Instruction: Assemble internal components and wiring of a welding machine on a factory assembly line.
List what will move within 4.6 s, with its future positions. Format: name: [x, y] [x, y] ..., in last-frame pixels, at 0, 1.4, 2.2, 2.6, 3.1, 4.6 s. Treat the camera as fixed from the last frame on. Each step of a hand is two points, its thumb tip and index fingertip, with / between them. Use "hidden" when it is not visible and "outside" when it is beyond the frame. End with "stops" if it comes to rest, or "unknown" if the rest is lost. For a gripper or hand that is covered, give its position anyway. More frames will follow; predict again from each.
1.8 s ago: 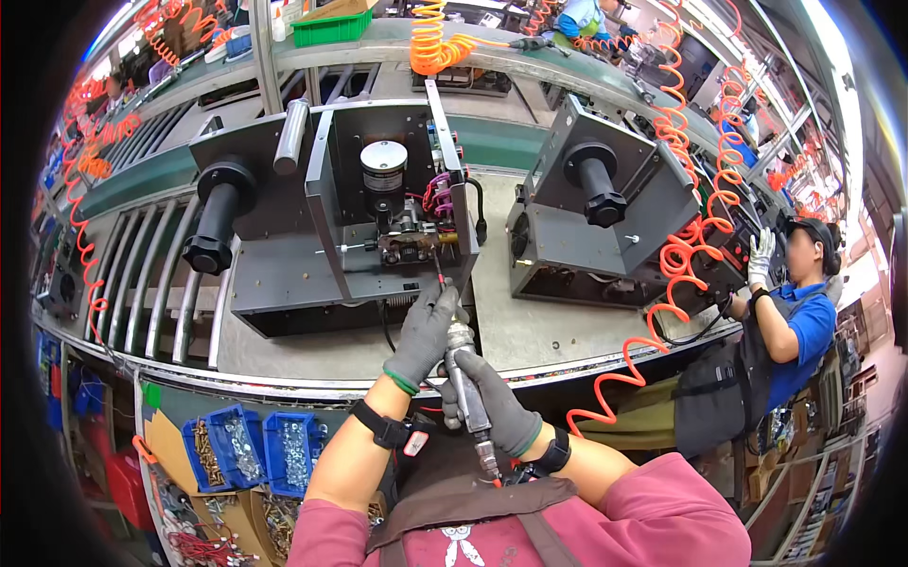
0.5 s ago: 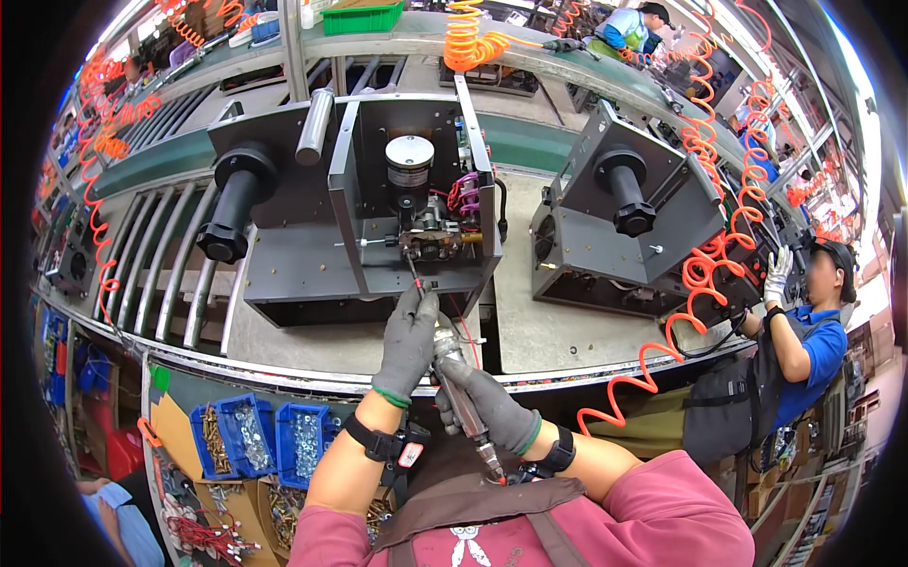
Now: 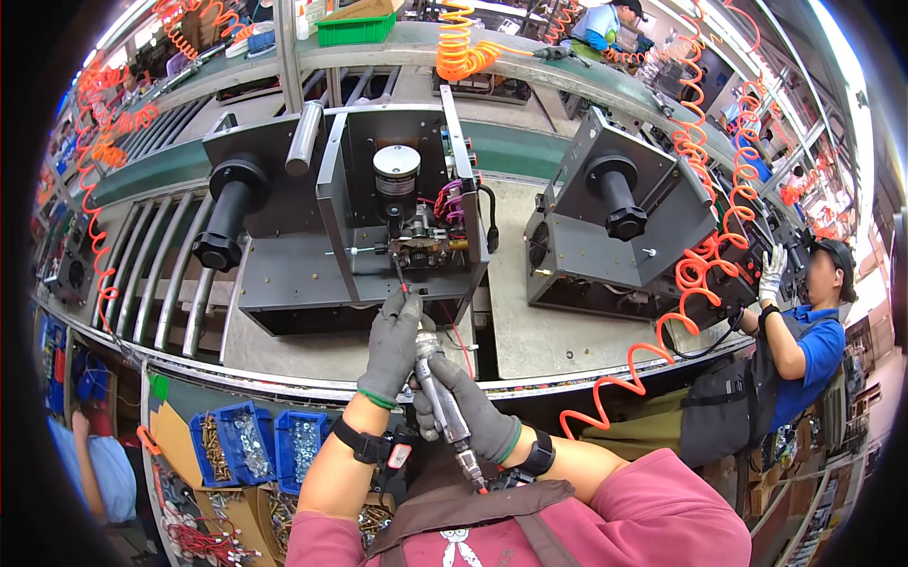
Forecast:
silver pneumatic screwdriver: [440, 390] [410, 403] [447, 391] [449, 390] [452, 391] [474, 374]
thin red wire: [463, 347] [463, 347] [463, 347] [463, 347] [463, 347] [442, 328]
left hand: [417, 293]/[421, 300] [386, 307]/[380, 297] [437, 311]/[422, 288] [438, 307]/[424, 290] [441, 309]/[425, 288] [453, 346]/[433, 352]
right hand: [435, 358]/[413, 386] [410, 365]/[390, 393] [444, 360]/[428, 383] [445, 360]/[429, 383] [447, 363]/[429, 385] [487, 400]/[461, 381]

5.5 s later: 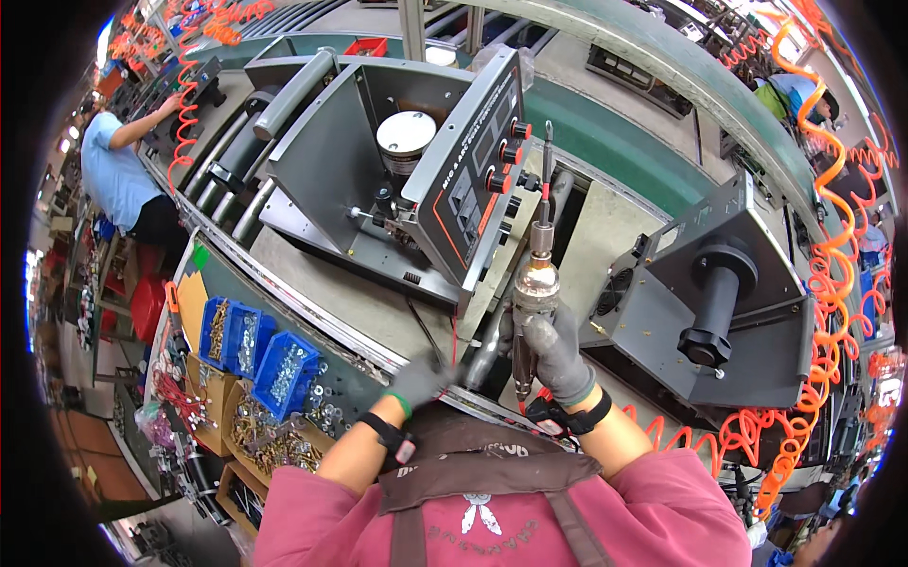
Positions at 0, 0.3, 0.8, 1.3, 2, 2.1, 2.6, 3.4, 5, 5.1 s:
silver pneumatic screwdriver: [533, 305] [549, 289] [514, 276] [452, 240] [353, 196] [372, 207] [356, 192] [457, 269] hidden hidden
gray open welding machine: [383, 177] [383, 177] [382, 187] [352, 166] [214, 140] [219, 136] [238, 141] [240, 144] [290, 162] [290, 162]
thin red wire: [454, 340] [460, 341] [382, 306] [370, 293] [260, 236] [260, 236] [260, 236] [260, 236] hidden hidden
left hand: [463, 373]/[438, 366] [463, 377]/[463, 386] [369, 300]/[368, 290] [343, 289]/[340, 283] [285, 202]/[266, 182] [288, 182]/[267, 165] [313, 198]/[302, 180] [340, 203]/[306, 173] [651, 337]/[644, 342] [648, 336]/[640, 339]
right hand: [533, 320]/[510, 303] [550, 300]/[526, 288] [506, 288]/[491, 271] [434, 251]/[433, 240] [344, 200]/[347, 205] [362, 217]/[370, 217] [338, 201]/[365, 203] [441, 278]/[452, 267] unknown

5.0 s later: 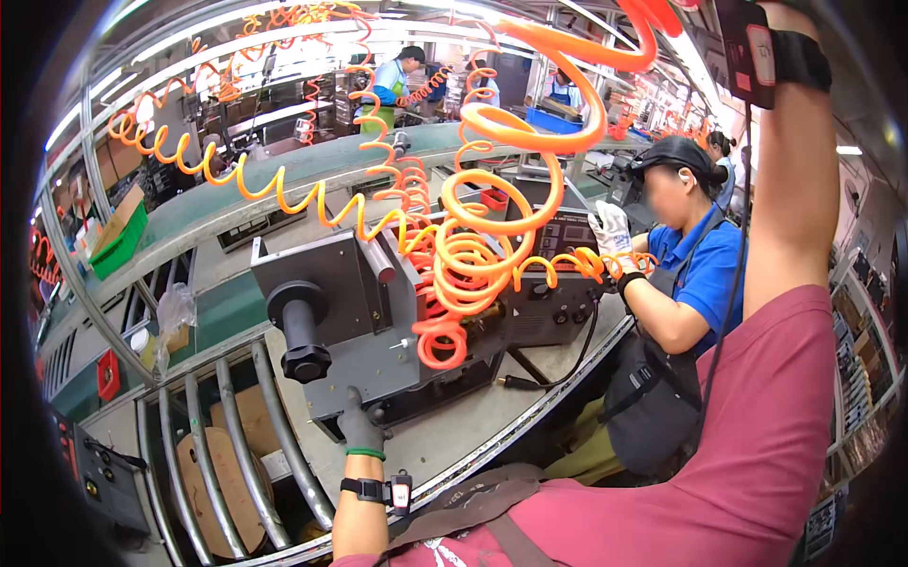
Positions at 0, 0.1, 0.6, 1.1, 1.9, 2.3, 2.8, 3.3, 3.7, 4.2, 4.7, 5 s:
silver pneumatic screwdriver: hidden hidden [741, 138] [520, 335] [511, 357] [482, 329] [546, 209] [506, 196] [497, 134] [507, 196] [553, 278] [551, 310]
gray open welding machine: [376, 326] [373, 326] [353, 338] [368, 339] [368, 339] [368, 339] [378, 315] [373, 312] [340, 331] [311, 355] stops
black pneumatic angle wrench: hidden hidden hidden hidden [688, 194] [688, 194] [688, 194] [688, 194] [688, 194] [688, 194] [688, 194] [533, 192]
orange coiled air hose: [333, 210] [333, 210] [333, 210] [333, 210] [394, 228] [352, 289] [241, 57] [241, 57] [241, 57] [241, 57] [241, 57] [301, 140]
red-orange coiled air hose: [433, 305] [433, 305] [433, 305] [409, 322] [432, 298] [432, 298] [420, 303] [397, 303] [346, 302] [337, 327] [401, 213] [401, 213]
left hand: [351, 386]/[360, 393] [346, 389]/[355, 395] [360, 413]/[366, 427] [394, 271]/[408, 257] [448, 196]/[449, 157] [371, 262]/[318, 225] [428, 288]/[424, 277] [407, 289]/[406, 285] [405, 363]/[396, 334] [392, 378]/[396, 360] [468, 218]/[461, 193] [511, 239]/[500, 231]

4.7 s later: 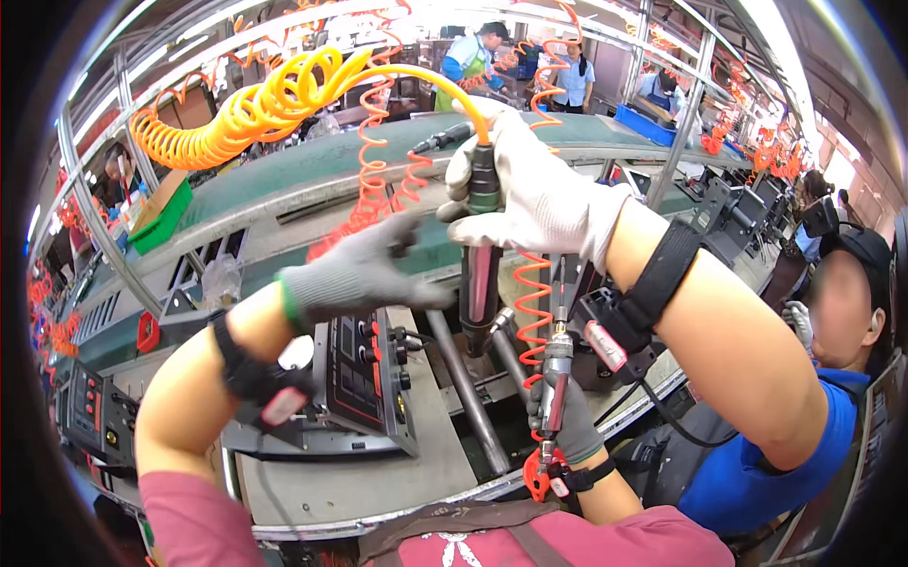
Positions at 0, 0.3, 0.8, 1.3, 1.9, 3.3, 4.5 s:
silver pneumatic screwdriver: [556, 376] [559, 398] [499, 407] [415, 520] [384, 531] [339, 492] [295, 455]
black pneumatic angle wrench: [480, 262] [463, 314] [234, 555] [266, 552] [280, 549] hidden hidden
orange coiled air hose: [255, 111] [236, 183] hidden [164, 415] [199, 416] [104, 248] [104, 248]
left hand: [423, 292]/[433, 243] [491, 326]/[485, 304] [221, 541]/[207, 501] [267, 529]/[262, 536] [270, 530]/[276, 550] [328, 415]/[318, 365] [290, 355]/[286, 329]
right hand: [548, 229]/[522, 248] [560, 395]/[541, 398] [486, 438]/[478, 414] [421, 551]/[404, 522] [383, 558]/[378, 530] [309, 493]/[325, 492] [312, 440]/[283, 462]

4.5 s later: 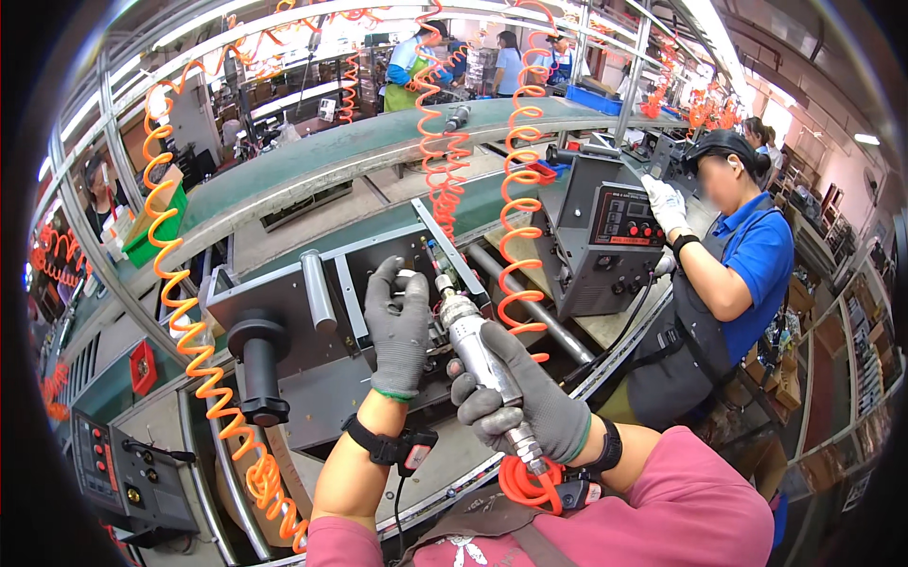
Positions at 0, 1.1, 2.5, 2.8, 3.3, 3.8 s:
silver pneumatic screwdriver: [478, 352] [483, 325] [491, 316] [495, 320] [516, 341] [553, 357]
left hand: [420, 279]/[404, 261] [435, 268]/[431, 269] [433, 247]/[441, 234] [441, 247]/[449, 233] [434, 242]/[435, 225] [432, 246]/[437, 234]
right hand: [495, 326]/[463, 368] [483, 304]/[474, 340] [470, 327]/[490, 363] [479, 325]/[493, 366] [510, 366]/[514, 379] [559, 392]/[545, 389]

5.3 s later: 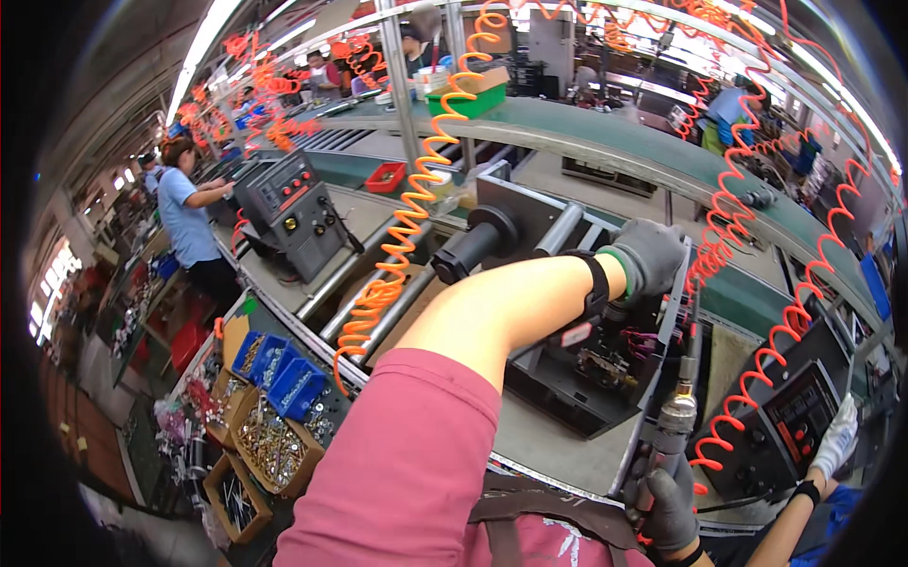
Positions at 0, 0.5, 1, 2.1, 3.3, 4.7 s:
silver pneumatic screwdriver: [670, 437] [643, 438] [529, 452] [484, 514] hidden hidden
left hand: [665, 269]/[670, 254] [513, 366]/[503, 349] [342, 452]/[338, 448] [500, 471]/[511, 468] unknown
right hand: [657, 474]/[646, 451] [633, 467]/[619, 449] [523, 481]/[530, 465] [459, 517]/[491, 508] unknown

